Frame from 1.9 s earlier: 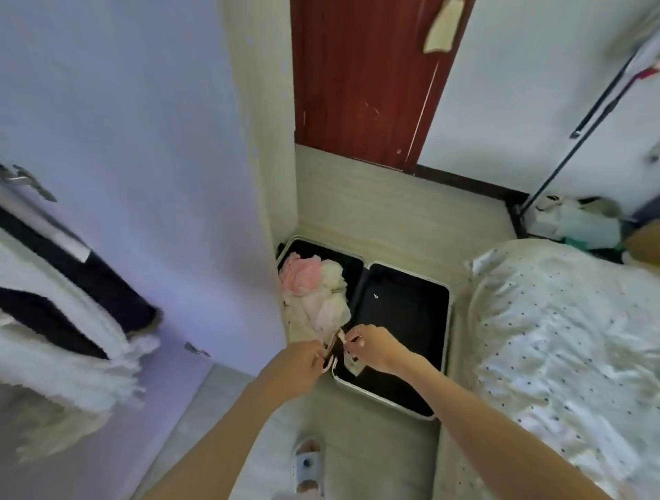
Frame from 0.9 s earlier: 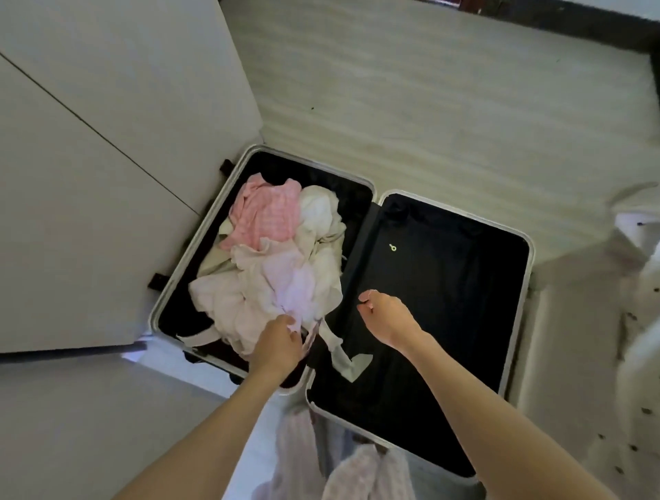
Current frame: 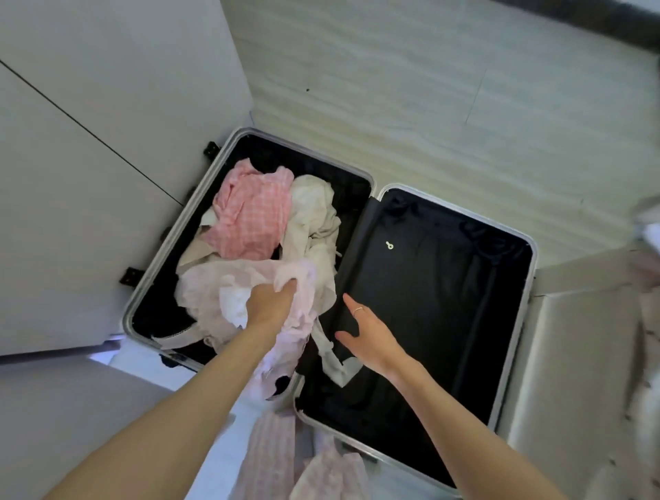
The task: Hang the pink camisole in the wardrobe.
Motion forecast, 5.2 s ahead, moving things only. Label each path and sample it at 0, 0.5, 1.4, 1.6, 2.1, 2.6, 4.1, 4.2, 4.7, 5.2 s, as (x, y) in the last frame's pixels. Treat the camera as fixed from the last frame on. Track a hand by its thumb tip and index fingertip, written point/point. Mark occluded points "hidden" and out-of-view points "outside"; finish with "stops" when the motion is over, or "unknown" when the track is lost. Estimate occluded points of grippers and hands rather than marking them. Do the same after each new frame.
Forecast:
right hand: (338, 330)/(346, 288) (322, 418)/(367, 254) unknown

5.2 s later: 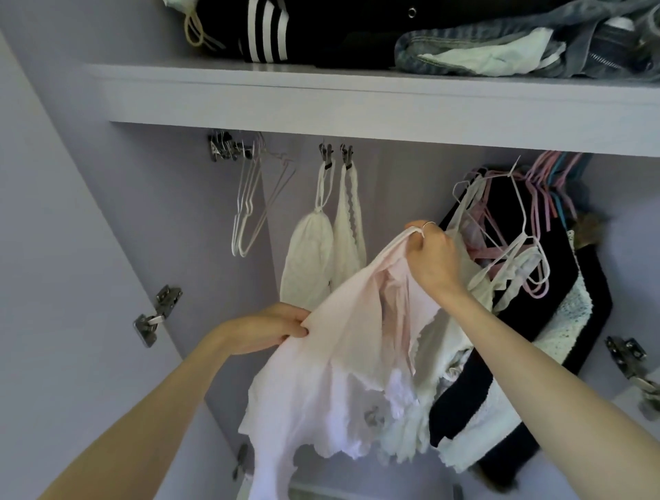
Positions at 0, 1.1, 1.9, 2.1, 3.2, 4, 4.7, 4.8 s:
pale pink blouse with bow: (335, 361) (321, 347) (199, 360) (194, 355) (241, 358) (262, 404) (267, 380) (280, 379)
white wire hanger: (260, 206) (260, 206) (260, 206) (257, 212) (352, 266) (374, 334) (345, 332) (338, 337)
left hand: (311, 333)/(326, 331) (241, 302)/(237, 306) (207, 274)/(201, 264) (200, 278)/(198, 265) (230, 283)/(234, 284) (256, 308)/(247, 306) (278, 282)/(267, 298) (297, 278)/(291, 294)
right hand: (423, 233)/(407, 227) (415, 251)/(409, 261) (244, 193)/(260, 203) (243, 198)/(244, 208) (335, 229)/(346, 253) (381, 294)/(400, 322) (339, 288)/(349, 322) (323, 288)/(336, 322)

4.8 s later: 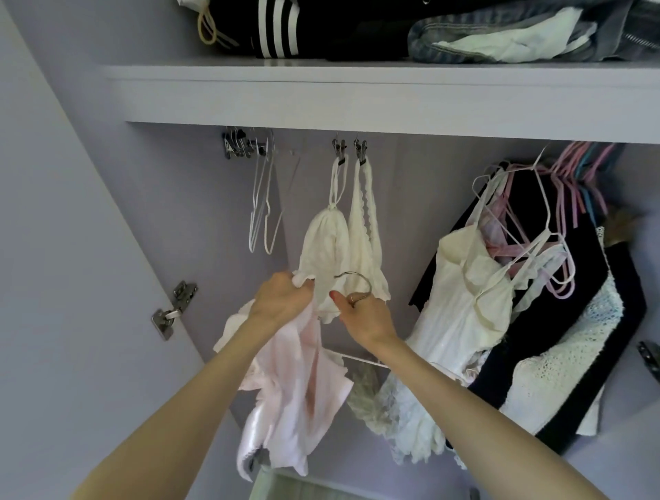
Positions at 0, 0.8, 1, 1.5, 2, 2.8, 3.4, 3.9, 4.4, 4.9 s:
pale pink blouse with bow: (291, 376) (299, 352) (289, 347) (254, 364) (269, 355) (318, 345) (336, 341) (356, 310) (358, 339) (361, 335)
white wire hanger: (351, 335) (344, 254) (327, 243) (287, 266) (276, 277) (302, 272) (309, 257) (352, 245) (357, 265) (377, 261)
left hand: (308, 275)/(303, 291) (299, 253)/(315, 248) (301, 221)/(300, 241) (259, 217)/(243, 252) (259, 222)/(234, 261) (299, 236)/(274, 254) (315, 234)/(298, 260) (331, 235)/(338, 233) (306, 240)/(315, 238) (312, 254)/(313, 261)
right hand: (335, 286)/(348, 320) (366, 282)/(375, 309) (354, 295)/(349, 309) (283, 327)/(276, 297) (331, 297)/(330, 295) (431, 288)/(412, 277) (409, 328)/(410, 326) (408, 258)/(407, 240) (400, 292)/(410, 282) (422, 263)/(453, 280)

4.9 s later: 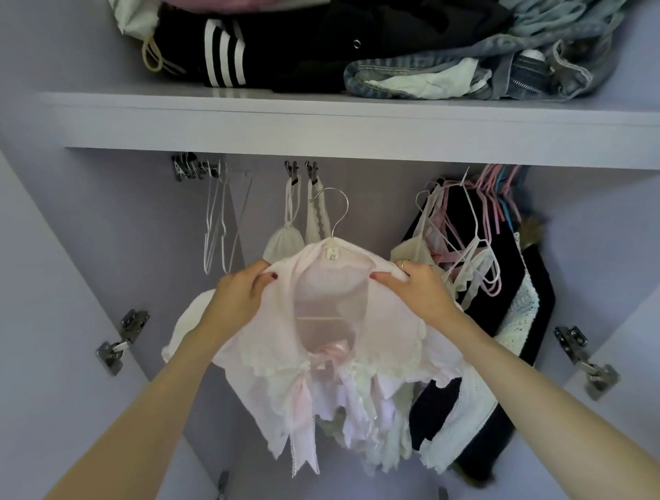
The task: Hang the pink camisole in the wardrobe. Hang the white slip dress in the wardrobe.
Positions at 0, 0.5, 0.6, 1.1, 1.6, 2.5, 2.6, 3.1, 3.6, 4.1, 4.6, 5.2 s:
pale pink blouse with bow: (320, 345) (316, 328) (319, 333) (413, 334) (428, 273) (422, 281) (425, 281) (450, 301) stops
white wire hanger: (330, 273) (320, 261) (322, 263) (408, 261) (424, 241) (454, 200) (455, 198) (463, 182) stops
left hand: (269, 271)/(271, 278) (254, 260)/(259, 269) (260, 263)/(265, 273) (316, 237)/(330, 215) (334, 179)/(353, 125) (348, 252)/(360, 200) (363, 280)/(375, 238) outside outside outside outside outside
right hand: (373, 272)/(400, 286) (407, 277)/(419, 272) (408, 277)/(421, 273) (479, 282)/(492, 284) (482, 222)/(489, 229) (476, 274)/(487, 262) (476, 305)/(483, 290) outside outside outside outside outside

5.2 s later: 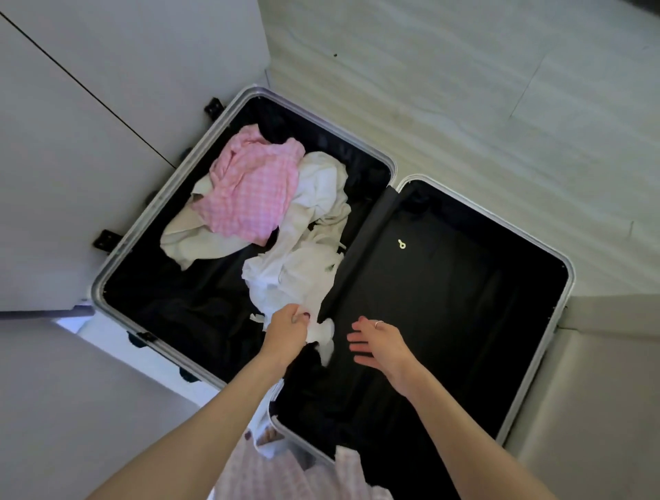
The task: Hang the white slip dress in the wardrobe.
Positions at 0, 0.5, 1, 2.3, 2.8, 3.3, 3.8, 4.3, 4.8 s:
white ruffled tube top: (292, 283) (276, 430) hidden hidden hidden hidden hidden hidden hidden
left hand: (301, 317)/(308, 324) (252, 327)/(250, 342) unknown
right hand: (358, 320)/(350, 326) (376, 388)/(362, 375) unknown

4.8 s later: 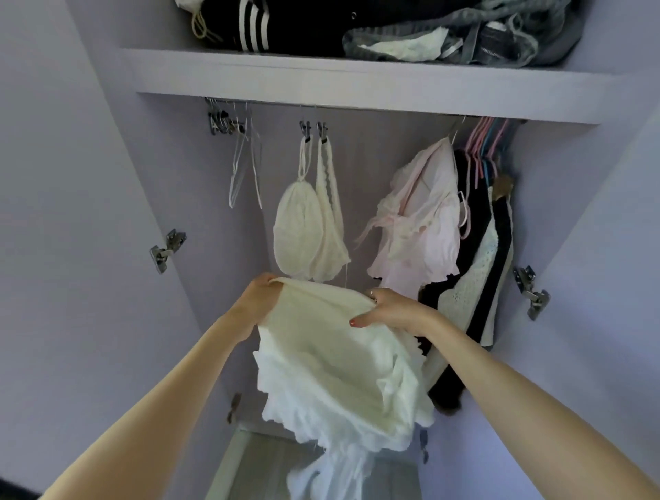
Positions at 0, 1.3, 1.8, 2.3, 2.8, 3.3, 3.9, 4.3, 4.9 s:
white ruffled tube top: (340, 371) (220, 254) (209, 247) (211, 251) (224, 257) (246, 285) (247, 352) (231, 334) (267, 342)
white wire hanger: (256, 170) (256, 170) (256, 170) (255, 163) (273, 170) (316, 219) (345, 289) (346, 292) (336, 292)
left hand: (278, 283)/(288, 282) (221, 191)/(231, 193) (214, 191)/(213, 191) (209, 189)/(210, 192) (217, 198)/(221, 203) (232, 223)/(243, 224) (239, 263)/(247, 260) (227, 258)/(226, 259) (264, 248)/(265, 251)
right hand: (345, 323)/(352, 312) (264, 207)/(262, 210) (253, 159)/(250, 174) (250, 162)/(241, 155) (275, 163)/(268, 151) (313, 198)/(319, 215) (355, 263)/(342, 277) (360, 259)/(345, 278) (333, 257)/(332, 276)

